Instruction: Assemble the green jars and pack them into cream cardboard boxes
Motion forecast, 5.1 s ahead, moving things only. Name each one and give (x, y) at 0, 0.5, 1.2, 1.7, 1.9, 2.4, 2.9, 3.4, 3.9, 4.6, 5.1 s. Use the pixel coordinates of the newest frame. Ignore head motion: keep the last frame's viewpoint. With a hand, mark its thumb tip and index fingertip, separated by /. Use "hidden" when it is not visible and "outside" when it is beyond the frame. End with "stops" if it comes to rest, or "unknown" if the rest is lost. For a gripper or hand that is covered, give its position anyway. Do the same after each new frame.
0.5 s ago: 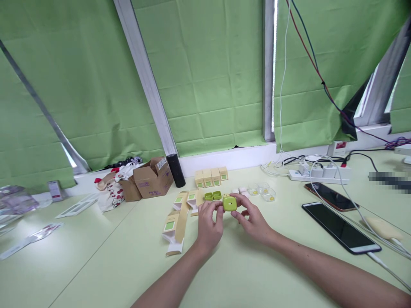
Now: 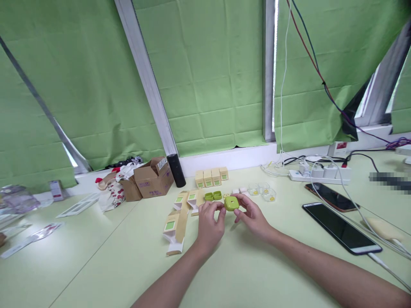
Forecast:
green square jar base: (231, 203) (232, 207) (216, 198) (215, 198) (216, 199) (221, 200) (224, 201) (225, 202) (228, 204) (230, 208) (230, 209)
small yellow ring pin: (225, 200) (225, 200) (225, 200) (226, 200) (228, 202) (236, 195) (237, 197) (234, 197) (235, 203) (232, 207) (232, 208)
left hand: (224, 208)/(225, 210) (227, 215)/(232, 201) (218, 204)/(211, 195) (218, 204)/(210, 194) (218, 204)/(211, 194) (222, 207)/(216, 196) (225, 208)/(219, 197) (225, 208)/(219, 197) (229, 211)/(224, 199) (232, 216)/(228, 202) (230, 218)/(228, 203)
right hand: (234, 210)/(231, 198) (233, 209)/(228, 203) (234, 213)/(226, 209) (232, 208)/(227, 208) (233, 204)/(228, 204) (238, 197)/(236, 193) (240, 194)/(240, 202) (236, 200)/(237, 198) (237, 204)/(234, 202) (238, 205)/(233, 209) (237, 206)/(233, 211)

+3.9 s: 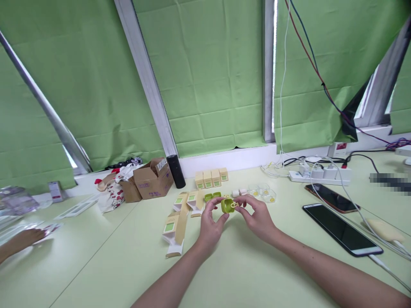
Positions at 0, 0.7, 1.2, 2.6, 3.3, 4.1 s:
small yellow ring pin: (234, 204) (232, 209) (231, 209) hidden (226, 210) (225, 210)
left hand: (229, 212)/(224, 200) (231, 217)/(228, 204) (230, 219)/(228, 204) (230, 215)/(225, 201) (226, 210)/(227, 213) (226, 209)/(225, 213)
right hand: (237, 206)/(234, 203) (238, 207)/(233, 210) (237, 207)/(233, 212) (237, 213)/(228, 198) (237, 213)/(230, 201) (237, 213)/(228, 202)

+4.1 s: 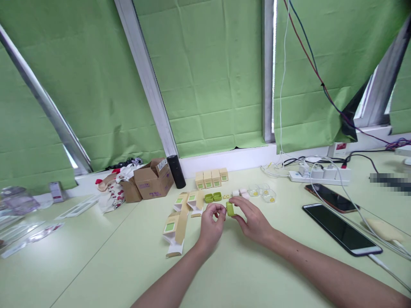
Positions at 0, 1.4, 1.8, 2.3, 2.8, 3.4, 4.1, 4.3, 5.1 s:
left hand: (226, 209)/(225, 213) (228, 214)/(225, 199) (227, 215)/(227, 201) (225, 214)/(227, 202) (225, 214)/(227, 202) (225, 214)/(226, 201) stops
right hand: (237, 213)/(228, 202) (238, 212)/(230, 199) (237, 214)/(230, 210) (237, 213)/(228, 209) (237, 213)/(227, 208) (238, 212)/(227, 209) (237, 211)/(226, 207) (237, 213)/(228, 202) (236, 205)/(230, 203)

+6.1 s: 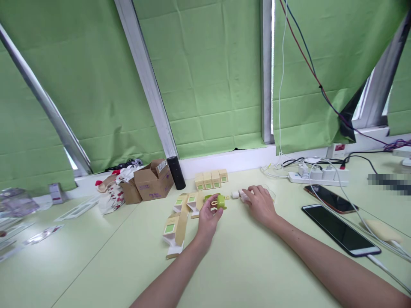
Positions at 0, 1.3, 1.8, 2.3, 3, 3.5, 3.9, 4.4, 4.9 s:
green square jar base: (220, 202) (220, 203) (221, 203) (221, 204) (224, 206) (227, 208) stops
small yellow ring pin: (215, 204) (215, 205) (215, 205) (215, 206) (218, 208) (220, 209) stops
pale pink cube insert: (244, 197) (235, 199) (238, 201) (239, 205) (233, 205) stops
left hand: (224, 207)/(218, 196) (223, 210)/(215, 198) (224, 210)/(217, 198) (223, 211)/(217, 199) (225, 215)/(222, 201) (227, 217)/(225, 202) (227, 218)/(225, 203) (228, 219)/(226, 204) (229, 214)/(226, 202)
right hand: (249, 199)/(243, 192) (238, 199)/(236, 198) (237, 204)/(238, 197) (234, 206)/(234, 202) (232, 207)/(231, 204) (232, 208)/(230, 208) (232, 207)/(230, 209) (232, 206)/(227, 204) (232, 207)/(227, 203)

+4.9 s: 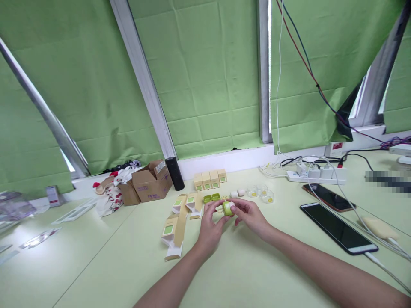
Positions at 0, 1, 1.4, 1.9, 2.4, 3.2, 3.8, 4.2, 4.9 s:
small yellow ring pin: (220, 210) hidden hidden hidden hidden hidden hidden hidden (228, 208)
left hand: (227, 215)/(224, 203) (223, 208)/(223, 198) (227, 211)/(228, 202) (230, 211)/(226, 202) (230, 213)/(227, 201) (232, 212)/(228, 203) (230, 211)/(226, 201) (230, 213)/(224, 197) (223, 214)/(227, 200)
right hand: (230, 207)/(225, 204) (228, 216)/(227, 201) (232, 215)/(223, 207) (231, 214)/(222, 206) (232, 215)/(224, 208) (233, 214)/(223, 208) (234, 214)/(226, 199) (233, 214)/(228, 202) (233, 200)/(232, 201)

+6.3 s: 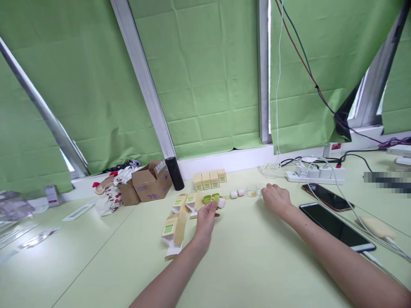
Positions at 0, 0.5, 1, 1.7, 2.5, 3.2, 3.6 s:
clear jar cover with yellow sticker: (265, 195) (243, 207) (237, 199) (238, 199) (232, 206) (229, 206) (227, 207)
right hand: (271, 198)/(265, 197) (248, 216)/(240, 202) (239, 204)/(236, 197) (243, 198)/(235, 195) (233, 204)/(231, 200) (240, 197)/(231, 199) (235, 208)/(231, 202)

